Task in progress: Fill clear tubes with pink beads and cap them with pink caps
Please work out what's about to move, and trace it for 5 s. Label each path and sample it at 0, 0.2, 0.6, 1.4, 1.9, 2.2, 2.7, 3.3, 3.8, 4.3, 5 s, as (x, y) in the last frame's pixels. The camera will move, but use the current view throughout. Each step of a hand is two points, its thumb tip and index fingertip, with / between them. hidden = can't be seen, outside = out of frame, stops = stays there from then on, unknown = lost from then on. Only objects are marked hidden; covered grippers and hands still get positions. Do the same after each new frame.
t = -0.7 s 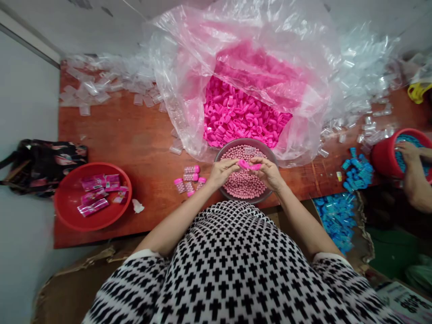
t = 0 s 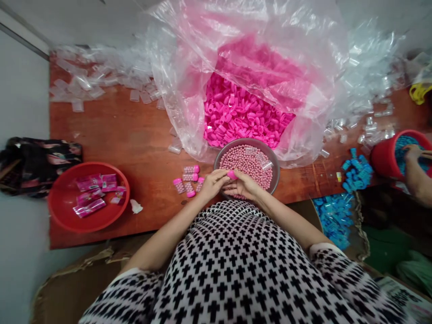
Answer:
clear bead tube with pink cap: (228, 177) (193, 171) (191, 168) stops
clear plastic tube: hidden hidden hidden hidden (248, 161) (246, 162) (242, 167) (240, 170) (234, 166) (222, 171) hidden
pink cap: hidden hidden hidden hidden (262, 145) (252, 157) (245, 162) (244, 166) (238, 163) (226, 167) hidden
left hand: (229, 178)/(233, 174) (205, 174)/(207, 169) (251, 153)/(252, 153) (244, 163)/(246, 166) (251, 163)/(251, 160) (250, 167)/(252, 161) (247, 173)/(248, 168) (245, 177)/(244, 178) (240, 168)/(237, 167) (228, 172)/(226, 171) (220, 119)/(222, 115)
right hand: (232, 170)/(225, 176) (240, 165)/(238, 166) (258, 169)/(257, 169) (257, 129)/(258, 128) (258, 148)/(260, 144) (256, 163)/(249, 157) (250, 172)/(245, 167) (245, 176)/(238, 158) (233, 180)/(238, 156) (223, 183)/(227, 161) (238, 176)/(237, 168)

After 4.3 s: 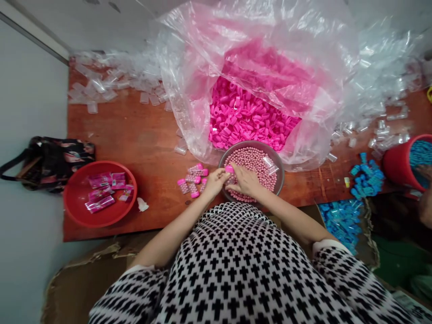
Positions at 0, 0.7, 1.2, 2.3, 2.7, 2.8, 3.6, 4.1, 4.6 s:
clear plastic tube: hidden hidden hidden hidden (256, 165) (256, 162) (249, 163) (249, 167) (248, 168)
left hand: (232, 174)/(230, 173) (226, 121)/(227, 116) (263, 158)/(268, 158) (252, 165)/(254, 167) (255, 164)/(257, 163) (255, 162)/(257, 159) (252, 166)/(254, 160) (254, 170)/(256, 167) (252, 170)/(253, 165)
right hand: (226, 185)/(231, 163) (242, 178)/(241, 170) (263, 178)/(261, 176) (276, 152)/(273, 150) (275, 119)/(278, 123) (275, 118)/(279, 121) (258, 164)/(254, 158) (255, 170)/(252, 165) (268, 167)/(258, 163)

